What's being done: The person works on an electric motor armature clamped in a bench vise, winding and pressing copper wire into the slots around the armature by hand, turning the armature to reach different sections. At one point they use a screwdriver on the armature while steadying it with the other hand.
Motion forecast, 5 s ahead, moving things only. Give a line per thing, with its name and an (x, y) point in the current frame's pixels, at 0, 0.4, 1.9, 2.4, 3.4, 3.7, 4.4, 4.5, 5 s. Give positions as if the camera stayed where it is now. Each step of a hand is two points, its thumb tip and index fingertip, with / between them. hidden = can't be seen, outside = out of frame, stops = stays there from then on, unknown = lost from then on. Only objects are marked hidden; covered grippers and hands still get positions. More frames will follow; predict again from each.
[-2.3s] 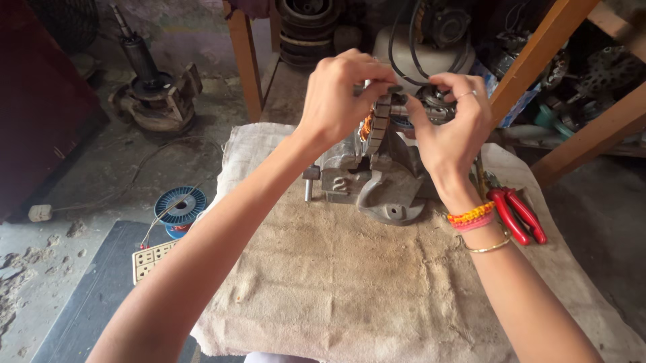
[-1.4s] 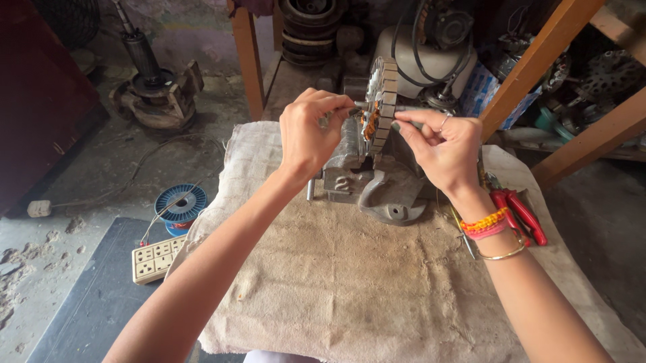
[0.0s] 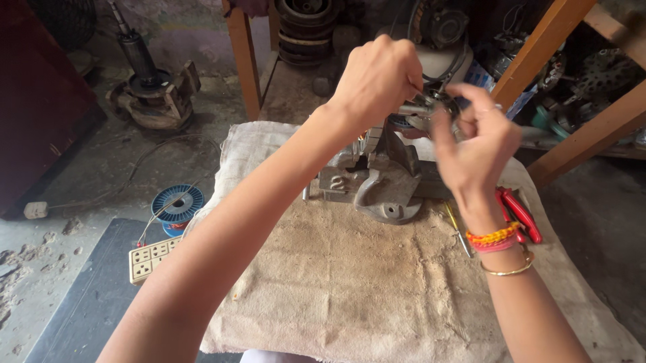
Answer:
thin copper wire strand: (428, 97) (420, 99) (387, 112) (401, 116) (431, 140) (444, 149) (411, 179) (408, 183) hidden
left hand: (412, 89)/(414, 86) (412, 96)/(421, 88) (329, 118)/(333, 107) (336, 128)/(339, 119) (350, 111)/(354, 97) (352, 111)/(356, 93) (375, 104)/(347, 61) (373, 109)/(352, 73) (369, 108)/(360, 80)
right hand: (432, 107)/(448, 91) (400, 103)/(424, 82) (396, 113)/(393, 107) (422, 115)/(419, 112) (454, 149)/(454, 143) (469, 159)/(469, 153) (418, 189)/(418, 180) (417, 192)/(416, 182) (408, 91)/(394, 107)

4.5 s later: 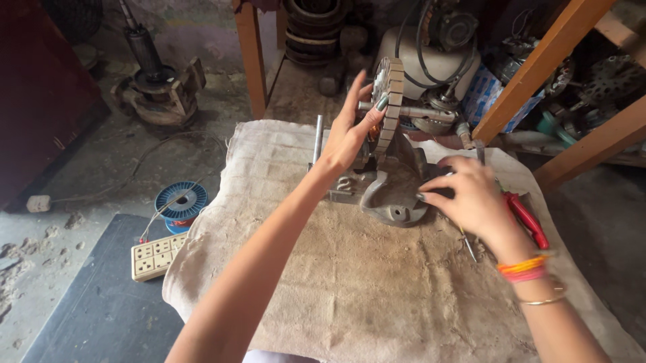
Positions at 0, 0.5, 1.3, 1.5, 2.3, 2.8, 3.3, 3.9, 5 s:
thin copper wire strand: (414, 186) hidden hidden hidden hidden hidden (398, 129) (435, 111) (400, 104)
left hand: (380, 111)/(360, 73) (377, 110)/(368, 81) (371, 104)/(366, 78) (372, 103)/(368, 78) (371, 106)/(366, 79) (370, 107)/(366, 79) (351, 81)/(345, 50) (421, 105)/(423, 102) (372, 92)/(382, 81)
right hand: (423, 195)/(421, 185) (417, 94)/(401, 109) (404, 100)/(395, 107) (395, 105)/(394, 107) (407, 98)/(398, 115) (399, 101)/(396, 104) (401, 140)/(402, 134) (443, 119)/(437, 114) (413, 112)/(417, 112)

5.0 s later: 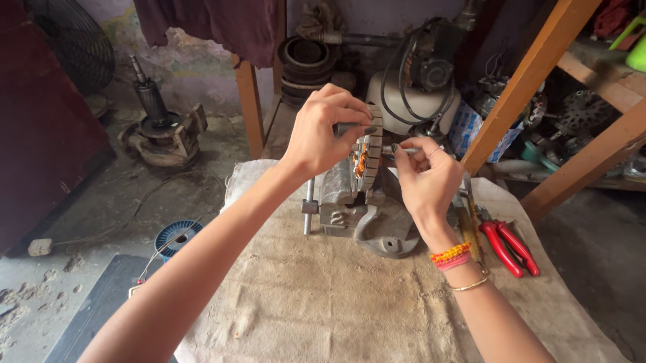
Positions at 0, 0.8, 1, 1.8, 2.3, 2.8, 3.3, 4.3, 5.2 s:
thin copper wire strand: (387, 141) (382, 144) (381, 152) (395, 159) (404, 174) (418, 185) (440, 148) (387, 129) (380, 149)
left hand: (359, 132)/(368, 122) (333, 147)/(338, 137) (330, 155)/(333, 145) (342, 159)/(345, 151) (347, 161)/(356, 138) (345, 164)/(353, 137) (398, 153)/(402, 142) (368, 122)/(374, 110) (339, 146)/(345, 138)
right hand: (399, 148)/(403, 148) (393, 147)/(391, 143) (390, 156)/(389, 149) (418, 168)/(408, 160) (429, 185)/(421, 177) (447, 197)/(437, 189) (481, 153)/(468, 148) (396, 139)/(397, 137) (389, 156)/(388, 148)

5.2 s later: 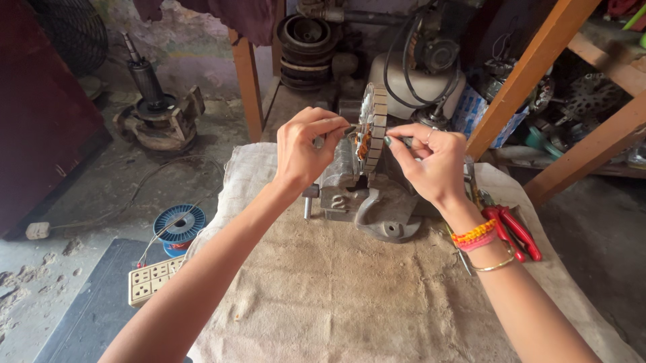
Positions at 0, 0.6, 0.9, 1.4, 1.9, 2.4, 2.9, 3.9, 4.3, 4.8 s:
thin copper wire strand: (383, 132) (388, 137) (399, 144) (412, 134) (423, 117) (391, 112) (383, 128) (395, 146) (401, 140) (404, 140)
left hand: (340, 129)/(347, 120) (346, 138)/(350, 128) (348, 142)/(352, 132) (369, 111)/(370, 94) (404, 112)/(415, 109) (379, 107)/(382, 98) (342, 131)/(349, 122) (346, 144)/(350, 137) stops
right hand: (392, 140)/(390, 131) (403, 143)/(397, 133) (423, 151)/(413, 143) (447, 140)/(434, 133) (427, 123)/(458, 94) (400, 123)/(400, 119) (393, 132)/(391, 126) (412, 154)/(410, 147) (419, 145)/(418, 139) (423, 143)/(422, 137)

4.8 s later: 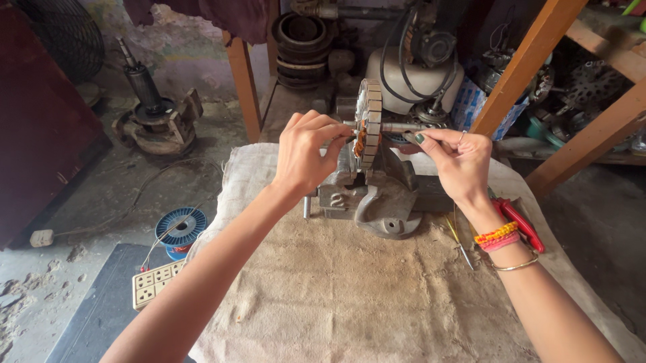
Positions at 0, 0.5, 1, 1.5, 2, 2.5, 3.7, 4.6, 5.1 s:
thin copper wire strand: (402, 135) (423, 137) (444, 97) (395, 104) (379, 111) (379, 115) (407, 134) (439, 120) (423, 101)
left hand: (342, 138)/(348, 130) (344, 127)/(349, 116) (410, 98)/(418, 97) (390, 94)/(398, 89) (356, 109)/(360, 98) (335, 116)/(343, 108) (347, 140)/(352, 132) (395, 129)/(401, 116) (397, 104)/(401, 100)
right hand: (422, 138)/(421, 132) (452, 141)/(452, 135) (464, 88)/(466, 87) (396, 114)/(397, 112) (394, 114)/(390, 113) (392, 121)/(390, 114) (441, 139)/(441, 128) (474, 120)/(476, 110) (446, 105)/(443, 99)

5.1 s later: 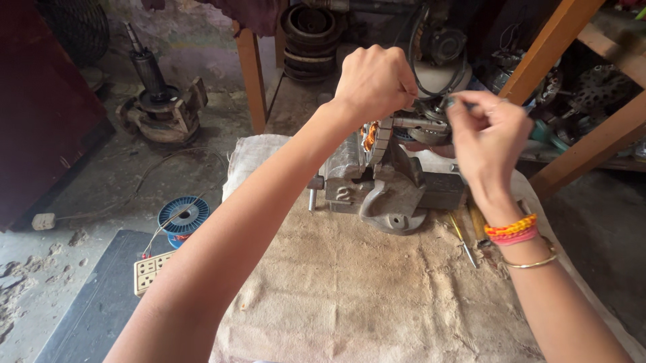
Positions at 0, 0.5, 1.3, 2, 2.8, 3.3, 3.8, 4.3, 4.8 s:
thin copper wire strand: (432, 98) (407, 99) (386, 103) (392, 131) (406, 136) (430, 140) (443, 128) (425, 110) (420, 119)
left hand: (406, 100)/(410, 96) (407, 87)/(411, 76) (354, 99)/(362, 88) (337, 123)/(339, 117) (352, 130)/(357, 123) (388, 119)/(386, 91) (405, 121)/(401, 128) (410, 119)/(417, 115) (417, 123)/(423, 119)
right hand: (456, 103)/(453, 97) (403, 116)/(399, 108) (400, 112)/(395, 104) (410, 138)/(406, 130) (442, 148)/(430, 139) (468, 149)/(456, 142) (480, 137)/(472, 127) (401, 130)/(436, 96) (408, 126)/(422, 112)

